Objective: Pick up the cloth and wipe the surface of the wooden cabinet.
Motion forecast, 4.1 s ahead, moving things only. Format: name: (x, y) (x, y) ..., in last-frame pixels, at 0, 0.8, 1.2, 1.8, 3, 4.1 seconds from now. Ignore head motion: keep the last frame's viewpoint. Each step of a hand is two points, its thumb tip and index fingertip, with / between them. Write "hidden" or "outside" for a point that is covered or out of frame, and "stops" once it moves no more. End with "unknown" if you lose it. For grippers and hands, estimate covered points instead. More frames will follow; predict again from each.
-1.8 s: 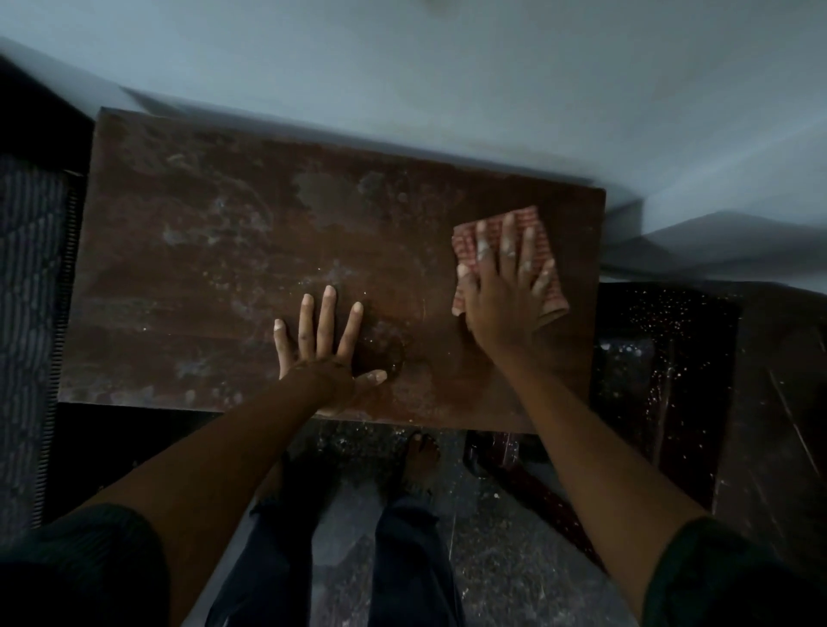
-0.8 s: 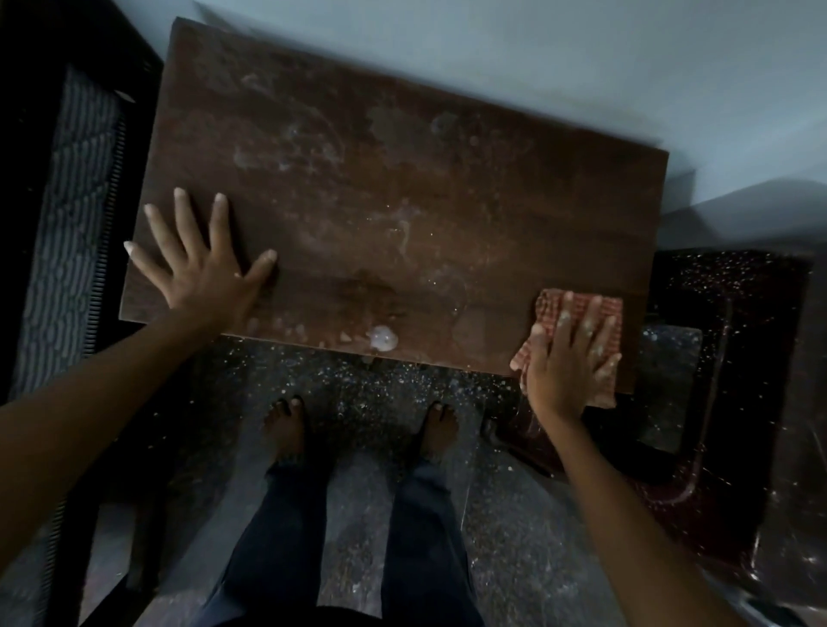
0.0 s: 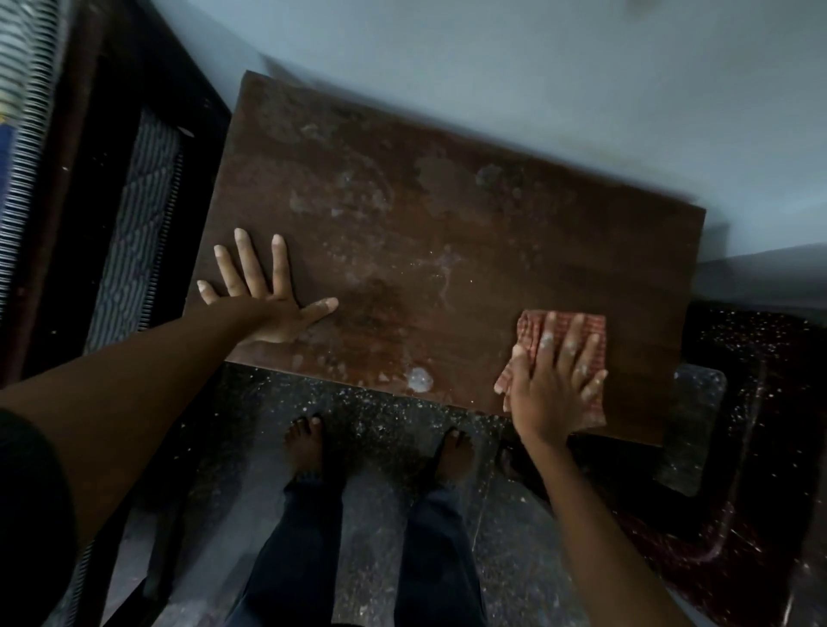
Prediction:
red checkered cloth: (558, 366) (554, 280) (495, 303) (467, 232) (581, 251) (387, 233)
left hand: (350, 325)/(279, 310) (343, 303)/(282, 243) (343, 302)/(280, 240) stops
right hand: (519, 347)/(552, 319) (516, 262)/(548, 231) (456, 320)/(471, 272) (425, 251)/(436, 208) (542, 238)/(566, 208) (348, 262)/(346, 218)

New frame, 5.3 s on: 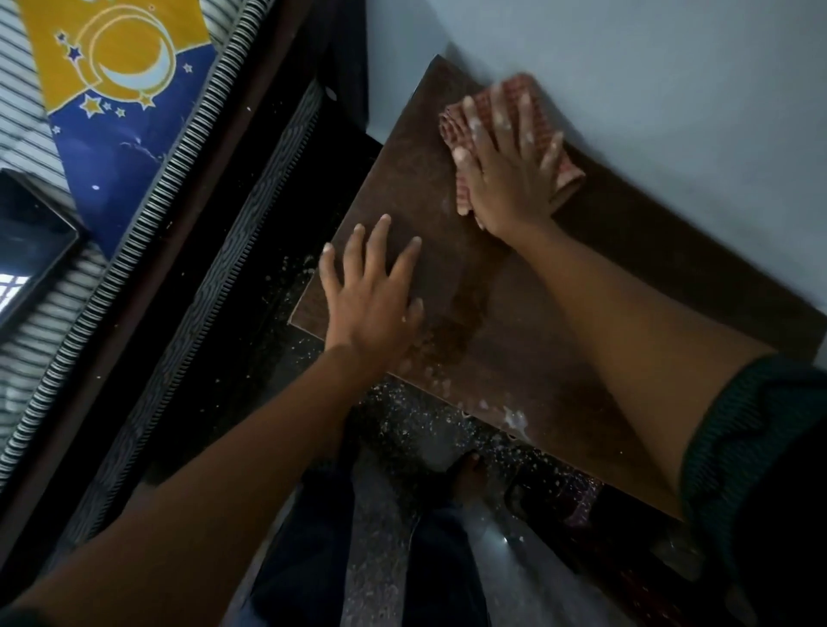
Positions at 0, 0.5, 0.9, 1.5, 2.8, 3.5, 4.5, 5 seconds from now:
red checkered cloth: (507, 147) (515, 184) (436, 173) (463, 122) (725, 465) (534, 384) (418, 352) (463, 378)
left hand: (423, 295)/(414, 227) (337, 262)/(320, 229) (326, 261)/(320, 235) (325, 257)/(302, 224) (432, 355)/(417, 294) (309, 344)/(262, 291) (270, 352)/(278, 308) (262, 352)/(286, 306)
right hand: (462, 152)/(474, 101) (469, 187)/(491, 137) (397, 197)/(397, 143) (413, 125)/(434, 73) (697, 446)/(727, 421) (493, 383)/(524, 342) (388, 382)/(376, 331) (441, 410)/(420, 368)

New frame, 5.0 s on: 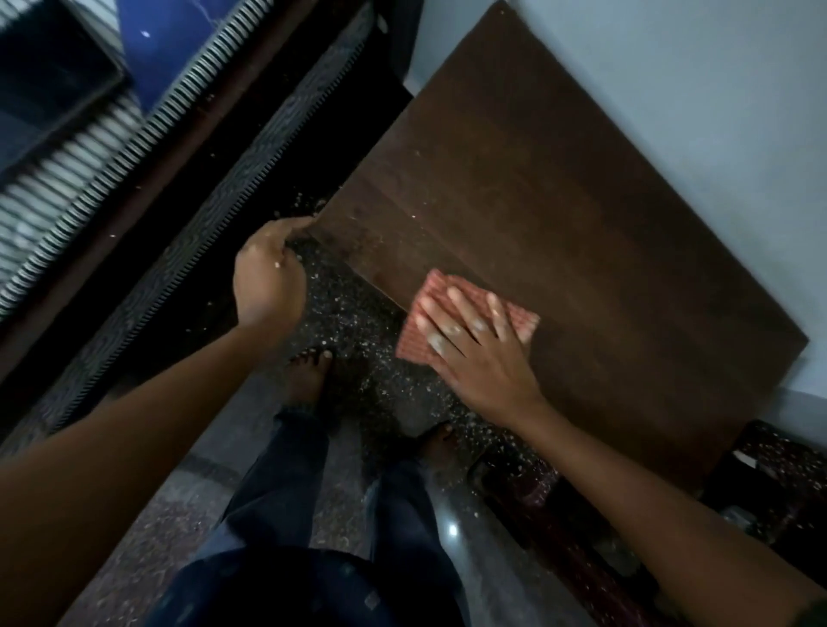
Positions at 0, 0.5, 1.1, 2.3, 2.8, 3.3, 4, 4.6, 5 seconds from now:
red checkered cloth: (463, 323) (420, 285) (421, 145) (561, 127) (745, 356) (690, 474) (507, 198) (365, 218) (423, 290)
left hand: (274, 256)/(304, 218) (267, 199)/(278, 189) (277, 217)/(302, 215) (289, 187)/(302, 179) (378, 254)/(325, 198) (359, 233)/(327, 179) (335, 243)/(319, 187) (267, 211)/(271, 175) (317, 235)/(308, 193)
right hand: (435, 351)/(423, 305) (392, 314)/(391, 266) (377, 153)/(396, 101) (528, 120)/(558, 76) (728, 346)/(765, 334) (694, 461)/(725, 463) (463, 197)/(502, 145) (312, 236)/(322, 184) (387, 297)/(390, 253)

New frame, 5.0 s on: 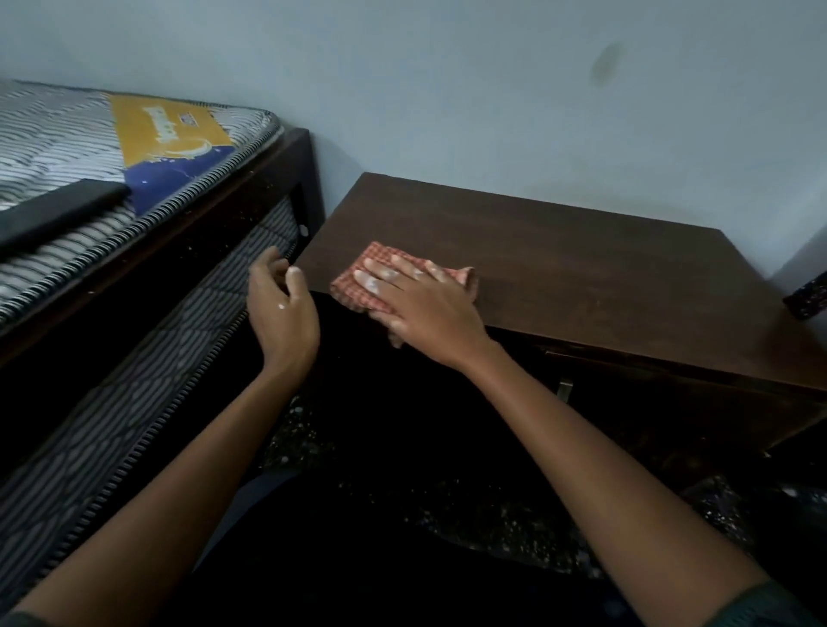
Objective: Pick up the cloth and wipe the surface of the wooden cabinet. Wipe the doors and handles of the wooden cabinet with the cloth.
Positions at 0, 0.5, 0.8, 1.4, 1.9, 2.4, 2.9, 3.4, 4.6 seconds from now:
red checkered cloth: (401, 284) (528, 310) (598, 324) outside (801, 466) (722, 427) (770, 434) (788, 419) (625, 399)
left hand: (289, 269)/(274, 250) (458, 289)/(468, 285) (492, 292)/(483, 263) (499, 296)/(483, 277) (680, 412)/(693, 410) (627, 479)/(640, 455) (640, 487)/(661, 470) (611, 453)/(629, 429) (554, 402)/(564, 382)
right hand: (372, 307)/(357, 266) (495, 336)/(491, 287) (571, 350)/(568, 300) outside (825, 465)/outside (706, 423)/(762, 405) (774, 418)/(815, 424) (793, 402)/outside (576, 403)/(607, 369)

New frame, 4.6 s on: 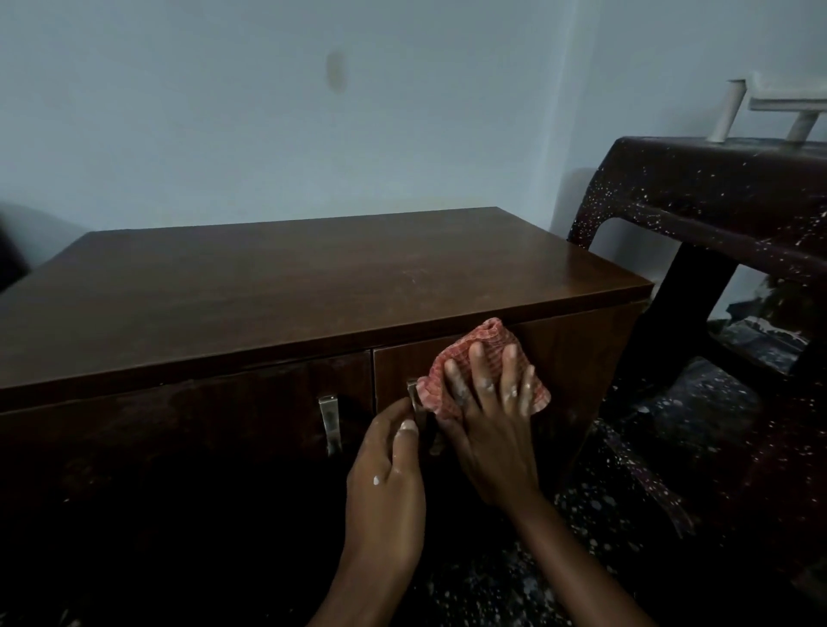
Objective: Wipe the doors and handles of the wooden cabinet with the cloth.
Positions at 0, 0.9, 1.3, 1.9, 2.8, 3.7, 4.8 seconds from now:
red checkered cloth: (483, 374) (486, 406) (573, 356) (570, 363) (515, 466) (538, 478) (541, 485)
left hand: (408, 410)/(414, 382) (424, 406)/(425, 378) (438, 420)/(440, 384) (430, 428)/(419, 381) (422, 438)/(414, 385) (435, 431)/(418, 382) (441, 433)/(427, 386)
right hand: (439, 404)/(452, 348) (448, 438)/(450, 382) (548, 356)/(594, 311) (534, 359)/(585, 321) (539, 436)/(536, 441) (553, 448)/(546, 452) (563, 447)/(521, 452)

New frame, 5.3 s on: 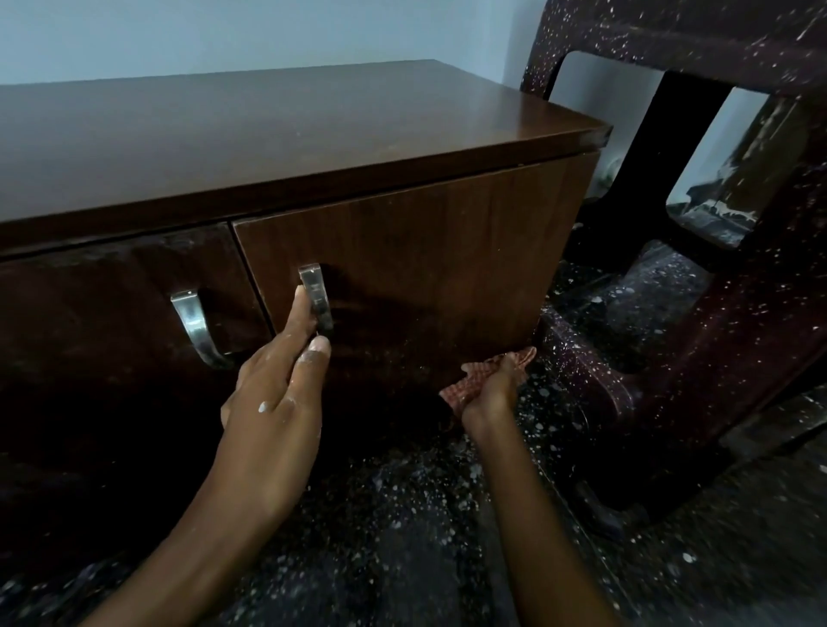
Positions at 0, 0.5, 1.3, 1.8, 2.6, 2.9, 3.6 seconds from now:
red checkered cloth: (487, 382) (489, 386) (480, 362) (459, 351) (492, 315) (409, 310) (383, 324)

